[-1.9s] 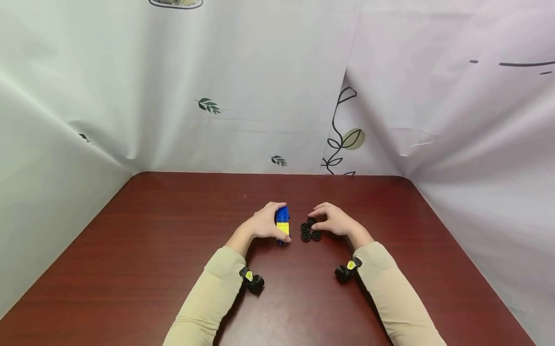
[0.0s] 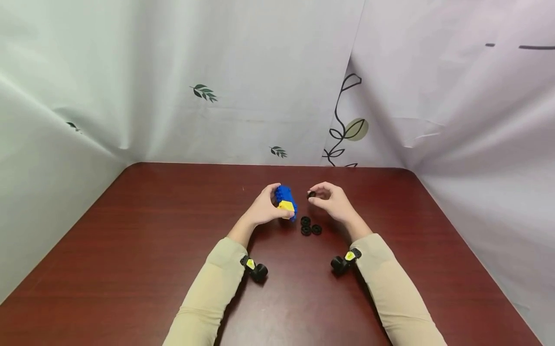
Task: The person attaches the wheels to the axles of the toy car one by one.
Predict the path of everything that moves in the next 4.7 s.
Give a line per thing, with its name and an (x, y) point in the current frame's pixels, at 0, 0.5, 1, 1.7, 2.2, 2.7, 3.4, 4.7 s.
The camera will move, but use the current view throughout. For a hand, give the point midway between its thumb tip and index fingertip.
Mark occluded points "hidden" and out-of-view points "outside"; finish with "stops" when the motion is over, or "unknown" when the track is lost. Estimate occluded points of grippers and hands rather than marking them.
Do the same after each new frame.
blue and yellow toy car body: (286, 202) (290, 201) (290, 201) (290, 201) (293, 198) (296, 197) stops
black toy wheel: (311, 194) (308, 194) (301, 198) (299, 200) (303, 198) stops
left hand: (282, 199) (285, 196) (284, 197) (285, 197) (289, 194) (292, 193) stops
right hand: (306, 197) (304, 196) (296, 198) (293, 201) (297, 194) (299, 186) stops

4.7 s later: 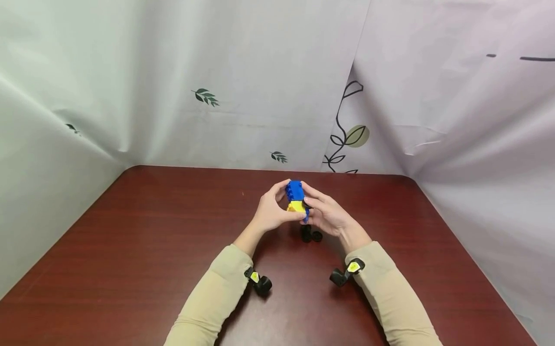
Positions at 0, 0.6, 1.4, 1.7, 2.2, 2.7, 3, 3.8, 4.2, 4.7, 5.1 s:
blue and yellow toy car body: (297, 200) (295, 204) (292, 209) (293, 212) (292, 217) stops
black toy wheel: (306, 206) (303, 208) (300, 214) (300, 217) (298, 222) stops
black toy wheel: (305, 229) (305, 229) (305, 229) (305, 229) (305, 229) (305, 229) (305, 229) (306, 222) (307, 220) (307, 210) (307, 203)
left hand: (293, 196) (292, 200) (288, 206) (289, 209) (288, 215) stops
right hand: (299, 191) (296, 196) (301, 201) (305, 206) (303, 219) (302, 220) (301, 221) (300, 223) (300, 223) (301, 211) (302, 204)

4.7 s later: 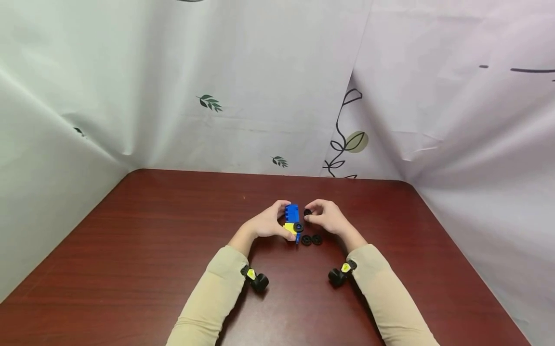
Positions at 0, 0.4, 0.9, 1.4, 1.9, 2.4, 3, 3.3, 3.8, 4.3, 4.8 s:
blue and yellow toy car body: (292, 222) (294, 221) (296, 222) (298, 221) (302, 222) (304, 221) (304, 220) (304, 220) (303, 218) (302, 219) (302, 214)
black toy wheel: (298, 228) (299, 227) (302, 228) (305, 227) stops
black toy wheel: (308, 212) (308, 206) (303, 202) (302, 204) (306, 206) (308, 204) (308, 204) (307, 204) (307, 202) stops
left hand: (289, 220) (290, 219) (293, 220) (295, 219) (300, 220) (303, 219) (303, 219) (302, 219) (301, 216) stops
right hand: (302, 214) (303, 207) (301, 204) (300, 205) (304, 199) (302, 203) (302, 202) (302, 202) (305, 198) stops

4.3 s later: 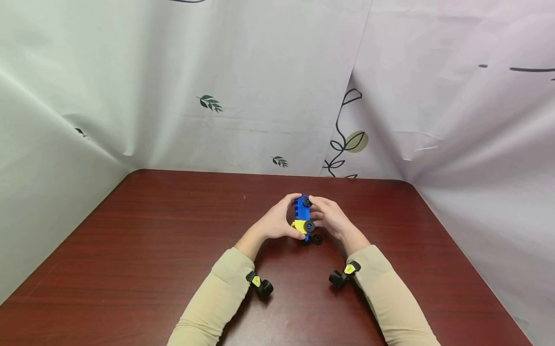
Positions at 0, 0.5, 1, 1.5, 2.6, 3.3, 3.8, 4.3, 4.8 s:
blue and yellow toy car body: (302, 218) (302, 214) (300, 205) (296, 205) (291, 209) (289, 213) (290, 215) (292, 216) (294, 217)
black toy wheel: (309, 227) (307, 226) (302, 219) (295, 218) hidden hidden hidden hidden hidden
black toy wheel: (307, 240) (307, 240) (307, 240) (307, 240) (307, 240) (306, 239) (306, 238) (308, 219) (310, 208)
left hand: (300, 215) (298, 212) (294, 208) (288, 198) (285, 205) (285, 210) (286, 211) (287, 213) (290, 214)
right hand: (305, 199) (305, 197) (306, 195) (298, 202) (301, 221) (301, 242) (301, 243) (304, 223) (306, 209)

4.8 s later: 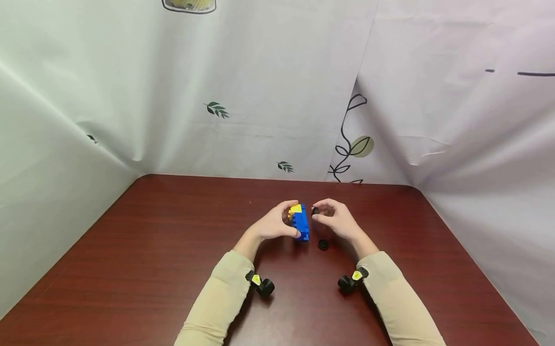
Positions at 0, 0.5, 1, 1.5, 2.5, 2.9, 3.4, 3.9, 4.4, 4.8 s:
blue and yellow toy car body: (299, 221) (303, 221) (305, 222) (307, 223) (309, 224) (312, 225) stops
left hand: (295, 218) (299, 219) (301, 221) (302, 222) (305, 222) (308, 224) (309, 218) (310, 220) stops

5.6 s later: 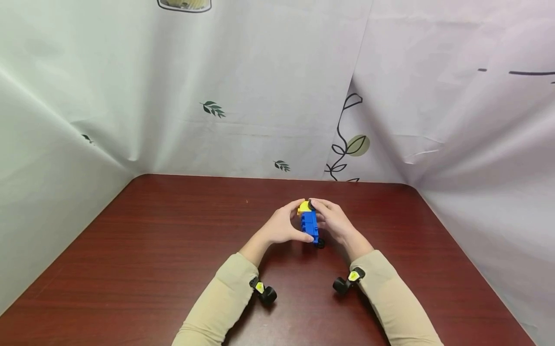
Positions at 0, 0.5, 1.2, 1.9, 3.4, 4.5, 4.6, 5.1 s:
black toy wheel: (321, 243) (321, 243) (321, 243) (319, 243) (316, 214) (310, 217) stops
right hand: (308, 201) (308, 202) (314, 229) (313, 245) (314, 218) (304, 219) (304, 219) (307, 213)

